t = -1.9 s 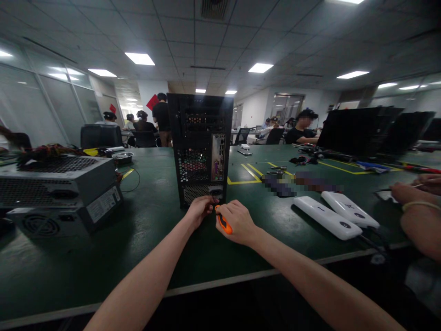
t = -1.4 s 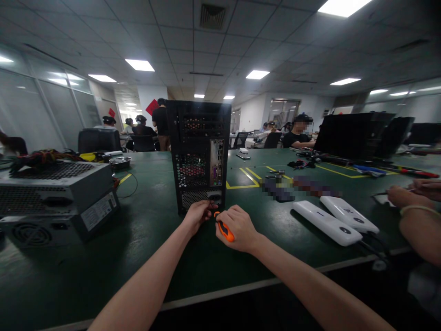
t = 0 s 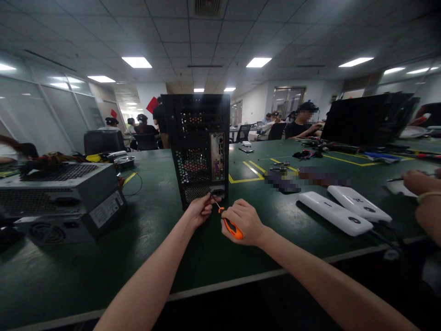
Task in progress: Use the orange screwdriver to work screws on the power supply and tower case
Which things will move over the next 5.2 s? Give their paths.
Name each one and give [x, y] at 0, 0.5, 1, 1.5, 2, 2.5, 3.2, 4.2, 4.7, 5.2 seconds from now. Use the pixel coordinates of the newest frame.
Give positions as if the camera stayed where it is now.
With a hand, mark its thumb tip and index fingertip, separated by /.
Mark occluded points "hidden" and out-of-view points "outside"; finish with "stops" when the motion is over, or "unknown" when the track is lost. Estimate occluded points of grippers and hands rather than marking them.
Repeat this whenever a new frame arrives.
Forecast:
left hand: [210, 194]/[214, 197] [213, 195]/[216, 201] [215, 201]/[219, 199] [215, 201]/[220, 199] [215, 201]/[219, 198] [215, 200]/[219, 198] [215, 199]/[219, 199] [218, 196]/[219, 202] stops

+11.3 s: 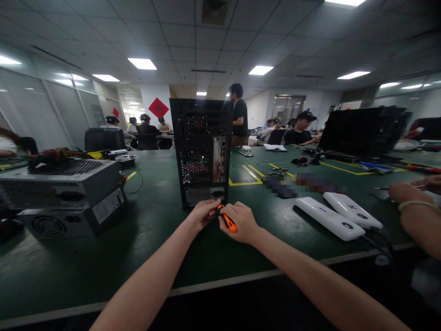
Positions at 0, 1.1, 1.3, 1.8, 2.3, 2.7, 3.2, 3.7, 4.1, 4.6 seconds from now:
orange and black screwdriver: [227, 220] [225, 223] [224, 224] [225, 221] [224, 226] [223, 224] [227, 221] [226, 224] stops

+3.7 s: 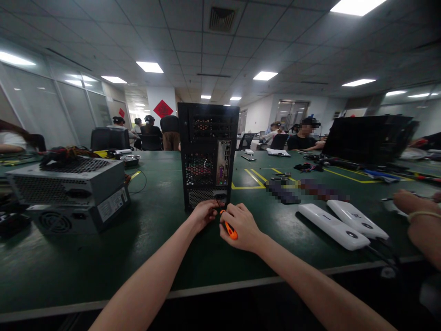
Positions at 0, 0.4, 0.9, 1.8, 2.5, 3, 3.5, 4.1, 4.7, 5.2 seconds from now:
orange and black screwdriver: [229, 227] [225, 231] [227, 228] [226, 229] [227, 225] [227, 226] [228, 225] [228, 226] [226, 229] [237, 213]
left hand: [219, 206]/[222, 203] [219, 205]/[223, 203] [221, 202]/[223, 207] [222, 201]/[221, 211] [217, 207]/[222, 203] [218, 206]/[222, 204] [218, 206]/[222, 204] [217, 206]/[220, 204] [222, 203]/[221, 208] [211, 207]/[215, 208]
right hand: [223, 226]/[222, 222] [224, 229]/[220, 225] [221, 228]/[220, 222] [220, 228]/[222, 225] [221, 224]/[221, 219] [221, 224]/[219, 217] [222, 224]/[221, 216] [222, 223]/[220, 218] [221, 229]/[218, 221] [232, 212]/[231, 209]

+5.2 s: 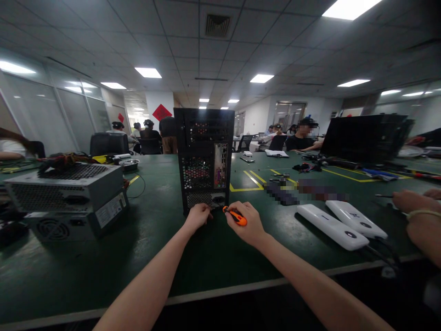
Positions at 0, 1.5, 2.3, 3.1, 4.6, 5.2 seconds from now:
orange and black screwdriver: [234, 216] [235, 219] [270, 204] [282, 223] [234, 254] [242, 243]
left hand: [209, 210]/[213, 211] [214, 216]/[215, 214] [220, 216]/[222, 215] [240, 216]/[242, 217] [216, 205]/[216, 203] [220, 209]/[222, 206]
right hand: [229, 215]/[229, 212] [229, 217]/[229, 216] [263, 201]/[263, 203] [273, 218]/[274, 221] [231, 250]/[225, 243] [238, 238]/[233, 232]

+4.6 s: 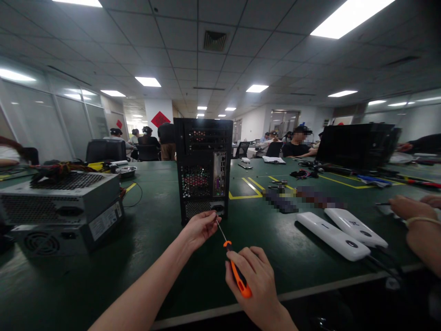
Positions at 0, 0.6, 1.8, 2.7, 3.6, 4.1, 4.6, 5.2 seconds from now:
orange and black screwdriver: [235, 268] [243, 255] [240, 241] [240, 242] [239, 238] [240, 239] [239, 243] [240, 236]
left hand: [215, 214]/[215, 212] [219, 218]/[221, 216] [219, 219]/[222, 213] [225, 215]/[227, 211] [224, 216]/[227, 211] stops
right hand: [232, 264]/[225, 256] [239, 251]/[233, 244] [236, 239]/[233, 235] [236, 240]/[233, 236] [236, 237]/[234, 233] stops

